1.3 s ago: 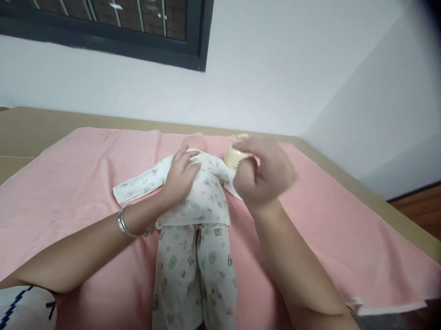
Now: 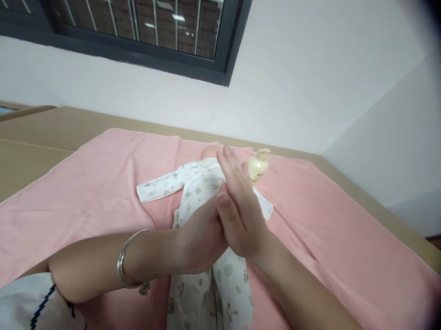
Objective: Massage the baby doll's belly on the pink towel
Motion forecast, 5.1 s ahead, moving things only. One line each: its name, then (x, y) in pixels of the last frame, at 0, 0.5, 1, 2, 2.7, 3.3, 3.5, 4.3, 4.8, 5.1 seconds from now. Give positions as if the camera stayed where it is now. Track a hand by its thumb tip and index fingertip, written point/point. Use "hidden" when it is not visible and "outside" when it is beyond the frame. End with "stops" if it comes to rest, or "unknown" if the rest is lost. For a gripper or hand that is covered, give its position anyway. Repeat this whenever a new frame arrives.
right hand: (218, 191)/(218, 147) (166, 274)/(186, 178) (209, 182)/(207, 154) (211, 178)/(211, 167) (216, 175)/(217, 165) (220, 172)/(216, 163) (219, 175)/(216, 167) (217, 177)/(212, 168) (215, 184)/(212, 174) (218, 176)/(213, 169)

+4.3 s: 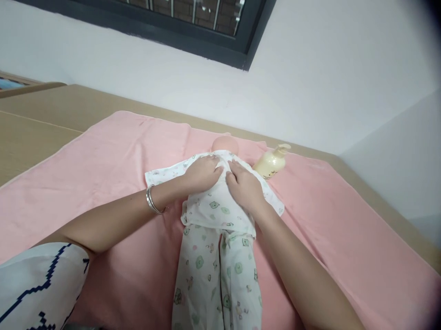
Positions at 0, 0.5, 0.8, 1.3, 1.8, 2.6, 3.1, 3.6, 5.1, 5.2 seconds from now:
left hand: (221, 165)/(220, 169) (223, 165)/(226, 168) (223, 175)/(227, 164) (222, 169)/(224, 157) (224, 172)/(224, 162) (219, 164)/(220, 161) (221, 172)/(221, 161) (221, 170)/(222, 163) (224, 179)/(226, 166) (223, 177)/(226, 166)
right hand: (230, 172)/(225, 162) (227, 179)/(224, 168) (231, 171)/(226, 162) (228, 173)/(227, 160) (230, 170)/(228, 159) (224, 180)/(224, 170) (229, 170)/(227, 159) (229, 175)/(222, 171) (229, 171)/(228, 163) (229, 171)/(229, 162)

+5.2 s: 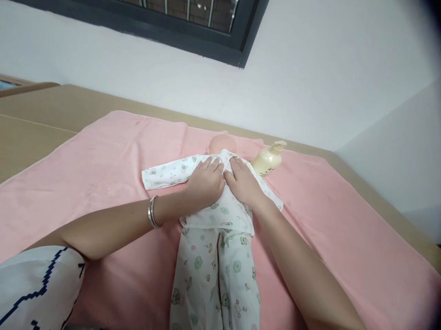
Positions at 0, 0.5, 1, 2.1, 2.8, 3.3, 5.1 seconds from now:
left hand: (221, 175)/(223, 164) (220, 175)/(221, 168) (218, 174)/(223, 167) (214, 165)/(215, 159) (215, 166)/(218, 158) (240, 150)/(246, 147) unknown
right hand: (226, 169)/(226, 160) (229, 167)/(223, 165) (229, 170)/(224, 172) (223, 171)/(219, 159) (223, 173)/(221, 158) (271, 158)/(287, 130) (224, 229)/(251, 155)

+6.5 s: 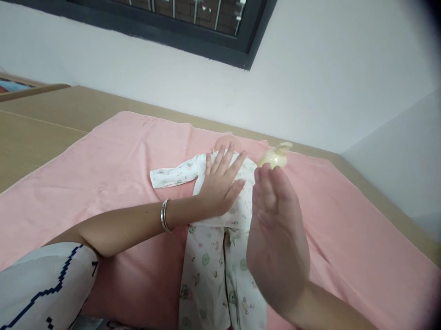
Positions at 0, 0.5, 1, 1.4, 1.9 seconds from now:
left hand: (244, 176)/(244, 162) (226, 166)/(231, 159) (222, 165)/(226, 157) (222, 168)/(222, 157) (227, 171)/(230, 165)
right hand: (266, 216)/(277, 171) (229, 172)/(225, 159) (224, 177)/(219, 164) (230, 173)/(238, 163) (235, 168)/(236, 158)

